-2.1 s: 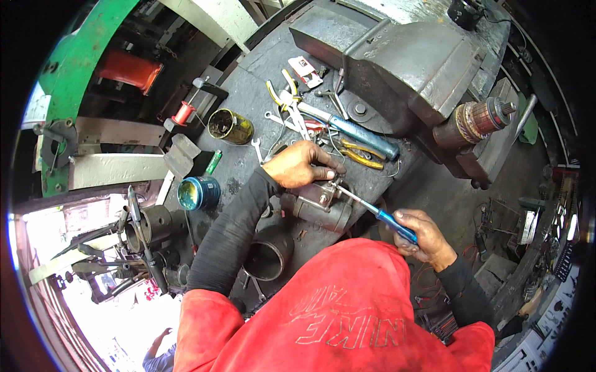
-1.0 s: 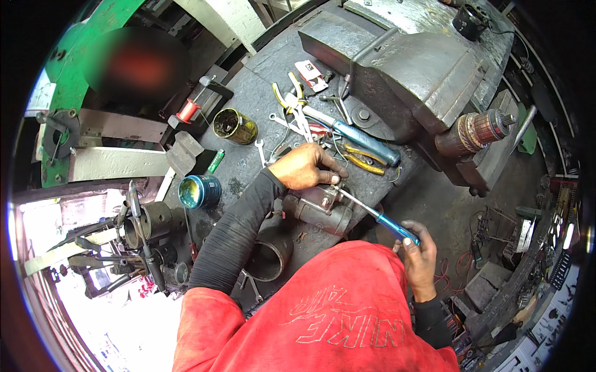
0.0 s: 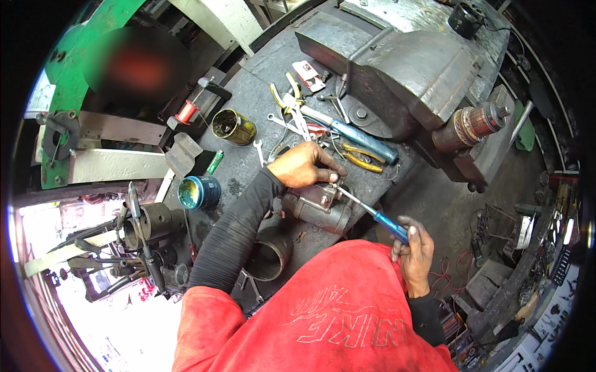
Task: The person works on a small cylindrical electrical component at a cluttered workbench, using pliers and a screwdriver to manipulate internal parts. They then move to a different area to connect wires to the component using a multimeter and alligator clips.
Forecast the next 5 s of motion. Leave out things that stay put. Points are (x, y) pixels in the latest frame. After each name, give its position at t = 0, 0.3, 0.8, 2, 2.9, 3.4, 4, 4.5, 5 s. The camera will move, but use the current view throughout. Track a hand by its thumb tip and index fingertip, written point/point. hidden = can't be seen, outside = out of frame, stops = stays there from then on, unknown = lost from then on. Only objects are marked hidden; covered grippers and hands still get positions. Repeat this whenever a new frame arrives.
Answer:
left hand: (334, 180)/(341, 172) (334, 180)/(342, 172) (335, 180)/(342, 172) (336, 179)/(342, 172) (341, 178)/(348, 169) (343, 177)/(350, 168) (339, 178)/(345, 172) (342, 178)/(343, 170) (336, 175)/(326, 177)
right hand: (414, 224)/(402, 218) (412, 228)/(399, 220) (418, 223)/(406, 215) (414, 222)/(403, 215) (412, 219)/(402, 210) (414, 221)/(402, 214) (406, 221)/(399, 216) (387, 221)/(389, 230) (384, 229)/(390, 214)

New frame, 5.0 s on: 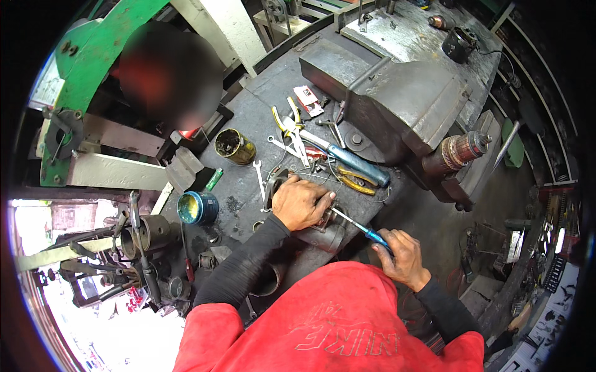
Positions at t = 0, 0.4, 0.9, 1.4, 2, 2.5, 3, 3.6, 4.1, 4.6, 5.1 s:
blue-handled screwdriver: (368, 232) (367, 228) (368, 225) (368, 226) (369, 228) (353, 178) (243, 226) (178, 291) (178, 291) (178, 291) hidden
starter motor assembly: (312, 221) (312, 222) (311, 218) (311, 218) (308, 218) (306, 211) (310, 224) stops
dirty grey rag: (218, 258) (218, 258) (218, 258) (218, 258) (218, 258) (218, 258) (231, 257) (214, 292) stops
small metal nut: hidden hidden hidden hidden hidden hidden hidden (206, 307) (206, 307) (218, 319) (230, 331)
left hand: (332, 197)/(322, 199) (331, 201)/(325, 200) (335, 203)/(327, 201) (335, 204)/(328, 203) (336, 204)/(330, 203) (332, 199)/(319, 188) (241, 269)/(228, 265) (242, 295)/(230, 288) (247, 286)/(242, 282) (253, 280)/(249, 277) (266, 306)/(269, 305)
right hand: (376, 247)/(381, 233) (377, 250)/(382, 239) (374, 245)/(382, 236) (377, 245)/(389, 246) (378, 245)/(391, 250) (386, 177)/(388, 170) (283, 177)/(276, 164) (248, 258)/(241, 260) (248, 259)/(243, 263) (246, 263)/(244, 264) (245, 264)/(243, 265)

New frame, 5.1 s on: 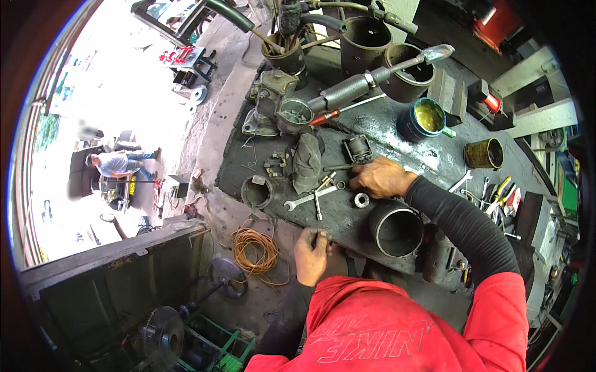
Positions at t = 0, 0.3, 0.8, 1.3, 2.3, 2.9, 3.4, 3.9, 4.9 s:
small red disc: (357, 181) (357, 177) (371, 169) hidden hidden hidden hidden hidden hidden
small metal nut: (317, 234) (311, 247) (304, 248) hidden hidden hidden outside outside hidden
left hand: (323, 231)/(325, 233) (316, 245)/(319, 245) (311, 247)/(314, 248) (326, 239)/(329, 239) (334, 244)/(340, 247) (322, 334)/(327, 325) outside outside outside
right hand: (365, 188)/(360, 185) (376, 182)/(366, 175) (379, 185)/(369, 178) (378, 183)/(364, 171) (406, 198)/(408, 192) (327, 345)/(323, 345) outside outside outside

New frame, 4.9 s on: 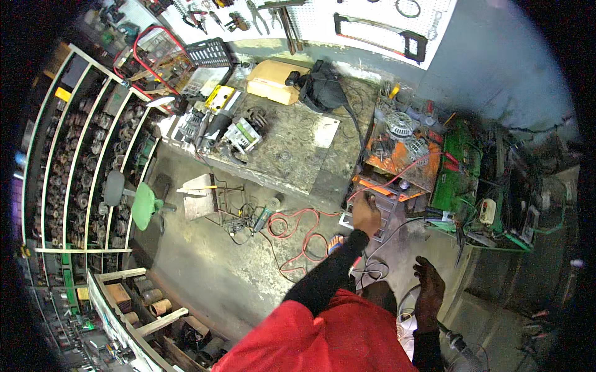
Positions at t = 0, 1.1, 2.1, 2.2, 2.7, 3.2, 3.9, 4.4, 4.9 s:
left hand: (373, 201)/(365, 192) (329, 151)/(317, 149) (331, 146)/(320, 151) (331, 145)/(320, 150) (331, 144)/(322, 149) (332, 143)/(324, 148) (328, 148)/(319, 152) stops
right hand: (428, 268)/(418, 259) (440, 117)/(439, 117) (420, 116)/(413, 113) (420, 116)/(413, 115) (419, 115)/(414, 114) (415, 117)/(414, 117) (415, 119)/(415, 118) stops

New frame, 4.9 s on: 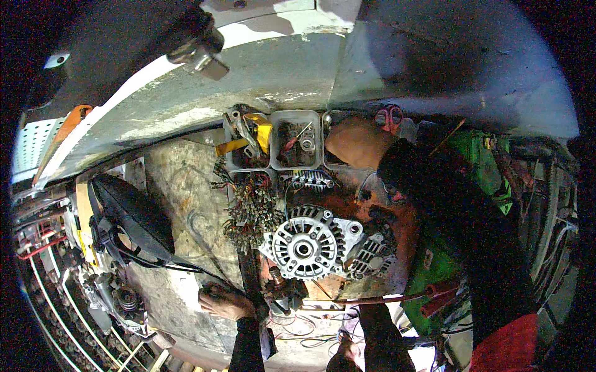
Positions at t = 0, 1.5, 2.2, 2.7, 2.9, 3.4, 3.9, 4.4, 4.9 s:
bent shiny metal piece: (328, 121) (328, 121) (331, 129) (296, 128) (283, 137) (286, 140) stops
right hand: (344, 152)/(344, 147) (358, 142)/(353, 133) (326, 139)/(333, 126) (300, 141)/(304, 122) (300, 139)/(297, 125) (355, 131)/(343, 126) (351, 143)/(349, 139) (368, 126)/(353, 122) (365, 131)/(346, 126)

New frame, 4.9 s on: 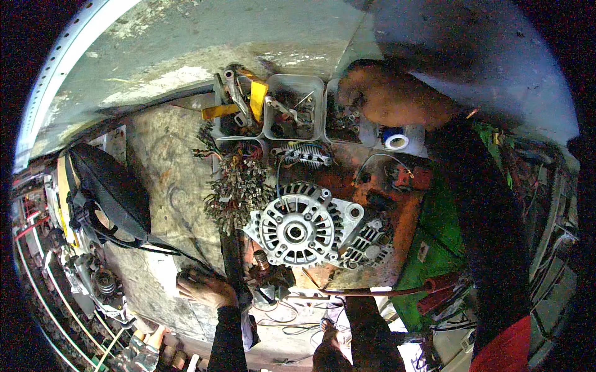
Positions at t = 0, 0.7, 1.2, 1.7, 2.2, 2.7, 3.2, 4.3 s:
right hand: (370, 109)/(350, 102) (337, 109)/(338, 107) (338, 113)/(338, 110) (386, 127)/(372, 128) (381, 181)/(380, 153) (374, 208)/(371, 188) (366, 241)/(358, 249) (410, 195)/(402, 187)

